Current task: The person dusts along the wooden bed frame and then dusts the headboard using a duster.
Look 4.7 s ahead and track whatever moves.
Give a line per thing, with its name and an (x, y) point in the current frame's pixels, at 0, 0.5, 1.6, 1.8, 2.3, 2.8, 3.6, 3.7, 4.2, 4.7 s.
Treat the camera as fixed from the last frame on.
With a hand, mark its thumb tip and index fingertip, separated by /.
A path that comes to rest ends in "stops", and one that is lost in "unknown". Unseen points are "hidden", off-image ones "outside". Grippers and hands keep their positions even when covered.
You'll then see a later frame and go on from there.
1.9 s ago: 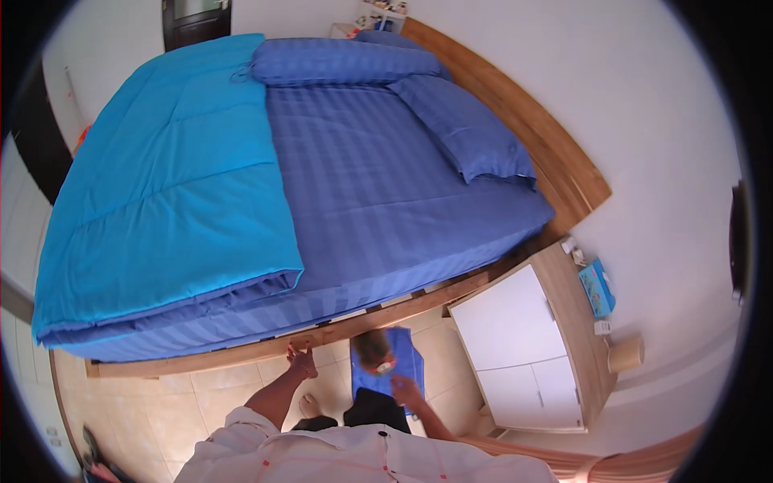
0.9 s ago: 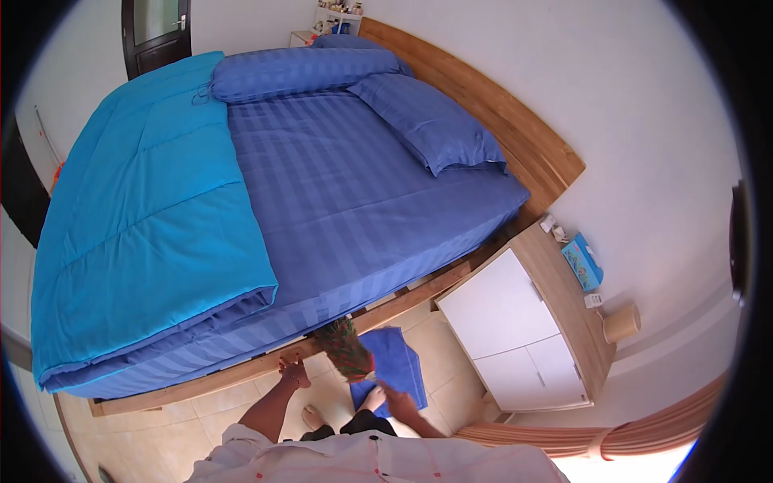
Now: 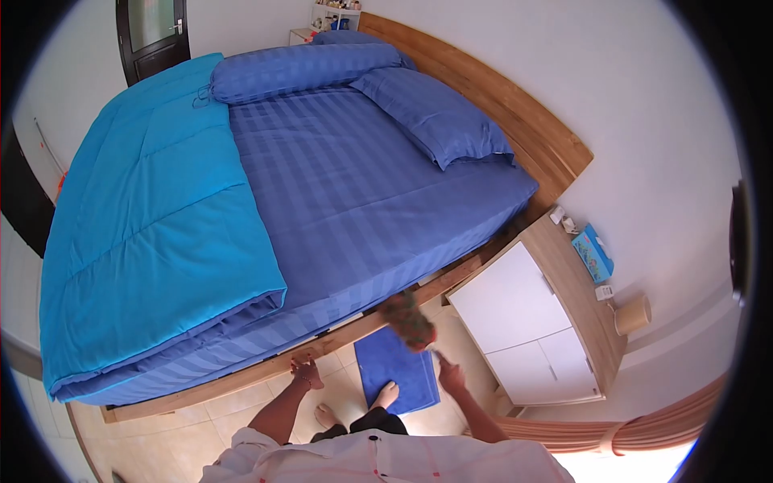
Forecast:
red and green duster with blue handle: (413, 328) (371, 351) (443, 307) (419, 323) (476, 287) (451, 307) (447, 307) (467, 292) (434, 312) (485, 279)
left hand: (320, 385)/(307, 355) (327, 390)/(308, 355) (327, 391)/(307, 354) (331, 384)/(309, 354) (387, 348)/(372, 318) (387, 354)/(372, 320) stops
right hand: (442, 368)/(438, 350) (397, 393)/(395, 377) (456, 346)/(456, 331) (439, 364)/(438, 346) (495, 319)/(492, 308) (485, 334)/(479, 322) (482, 333)/(475, 321) (498, 319)/(493, 307) (465, 346)/(461, 333) (490, 312)/(489, 301)

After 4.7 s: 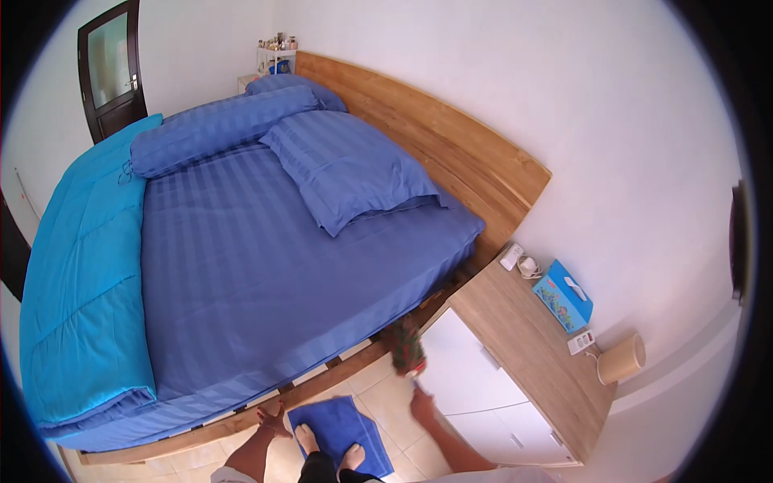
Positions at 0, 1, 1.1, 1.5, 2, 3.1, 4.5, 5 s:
red and green duster with blue handle: (408, 355) (365, 399) (400, 395) (401, 365) (389, 373) (310, 421) (398, 366) (324, 430)
right hand: (415, 393)/(415, 379) (390, 450)/(389, 433) (403, 445)/(406, 431) (392, 395)/(392, 388) (385, 399)/(380, 402) (335, 431)/(330, 430) (394, 392)/(391, 387) (364, 455)/(359, 448)

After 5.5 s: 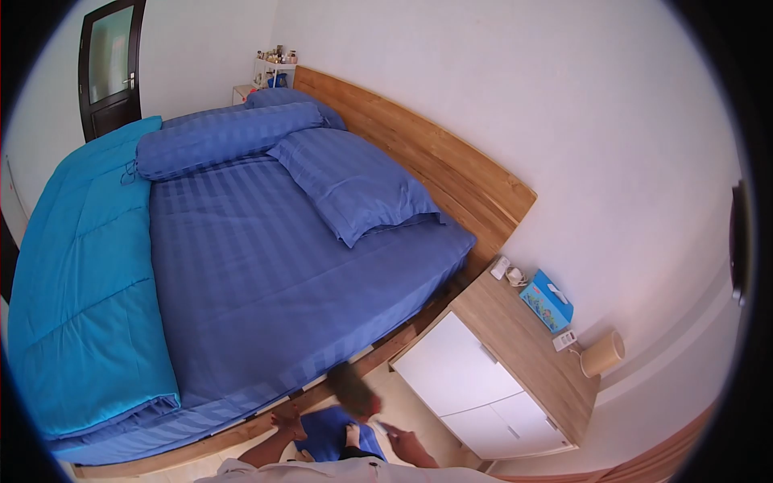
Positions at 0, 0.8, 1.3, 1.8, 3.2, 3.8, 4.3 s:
red and green duster with blue handle: (359, 400) (322, 421) (393, 364) (396, 370) (354, 414) (342, 421) (379, 392)
right hand: (391, 433)/(386, 422) (372, 440)/(362, 431) (401, 400)/(398, 387) (423, 402)/(417, 392) (382, 431)/(377, 427) (381, 432)/(376, 430) (396, 415)/(393, 413)

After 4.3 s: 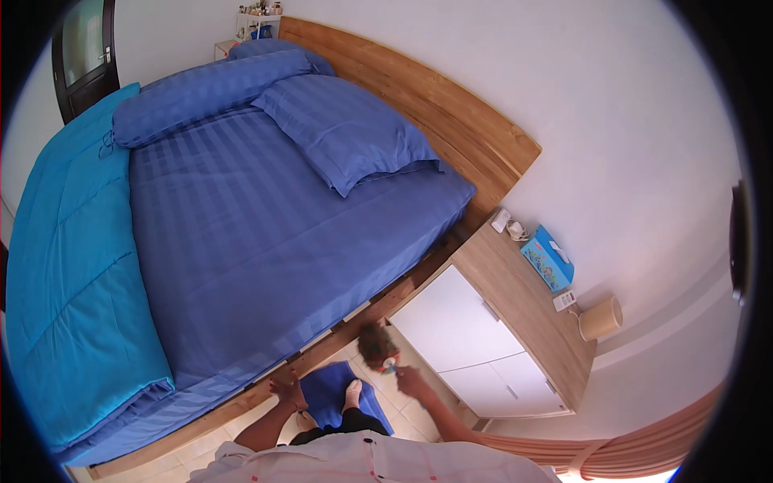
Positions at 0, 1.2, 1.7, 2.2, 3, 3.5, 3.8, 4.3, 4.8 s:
red and green duster with blue handle: (379, 353) (377, 345) (327, 386) (394, 328) (391, 308) (406, 290) (424, 268) (441, 256) (424, 266)
left hand: (304, 405)/(291, 369) (305, 404)/(290, 369) (307, 406)/(292, 371) (304, 405)/(290, 369) (347, 346)/(354, 321) (350, 340)/(360, 318) stops
right hand: (397, 377)/(395, 375) (416, 373)/(408, 365) (380, 406)/(374, 397) (402, 370)/(402, 361) (386, 348)/(379, 347) (390, 305)/(385, 305) (413, 274)/(409, 276) (426, 262)/(424, 260) (414, 273)/(411, 271)

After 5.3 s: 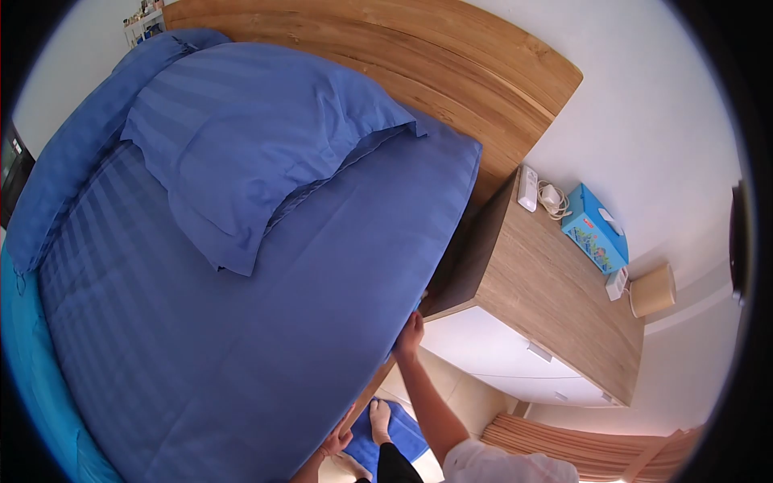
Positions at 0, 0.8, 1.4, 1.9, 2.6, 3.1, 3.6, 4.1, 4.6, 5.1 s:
red and green duster with blue handle: (425, 293) (418, 314) (412, 331) hidden hidden (390, 372) (403, 351) (404, 425) (399, 384) (399, 389)
right hand: (413, 311)/(406, 308) (427, 272)/(420, 274) (393, 373)/(382, 375) (413, 306)/(407, 305) (416, 311)/(406, 310) (366, 429)/(356, 430) (390, 400)/(381, 398) (385, 475)/(378, 474) (382, 429)/(376, 429) (386, 435)/(379, 436)

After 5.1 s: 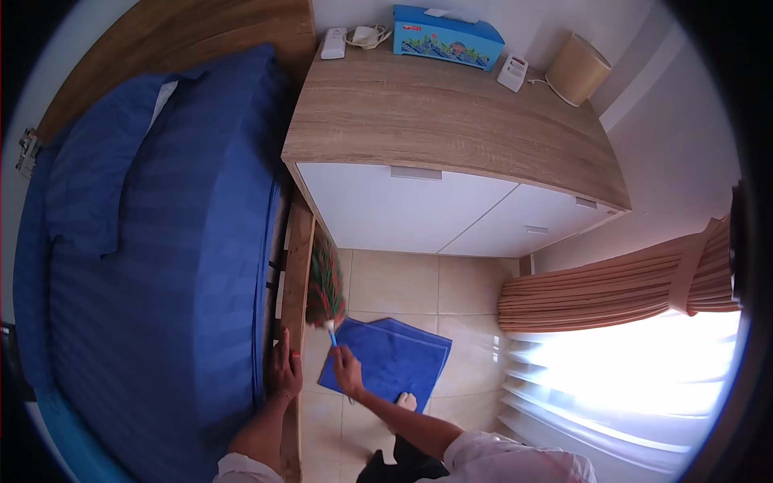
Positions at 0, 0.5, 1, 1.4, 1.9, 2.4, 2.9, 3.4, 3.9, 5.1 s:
red and green duster with blue handle: (325, 296) (324, 278) (323, 282) (318, 378) (316, 393) (315, 417) (314, 405) (313, 377) (314, 356) (317, 325)
right hand: (336, 350)/(333, 354) (328, 333)/(324, 337) (326, 335)/(324, 338) (325, 415)/(321, 420) (318, 436)/(314, 441) (317, 453)/(311, 458) (316, 449)/(310, 453) (307, 434)/(305, 438) (309, 412)/(308, 419) (311, 372)/(312, 380)

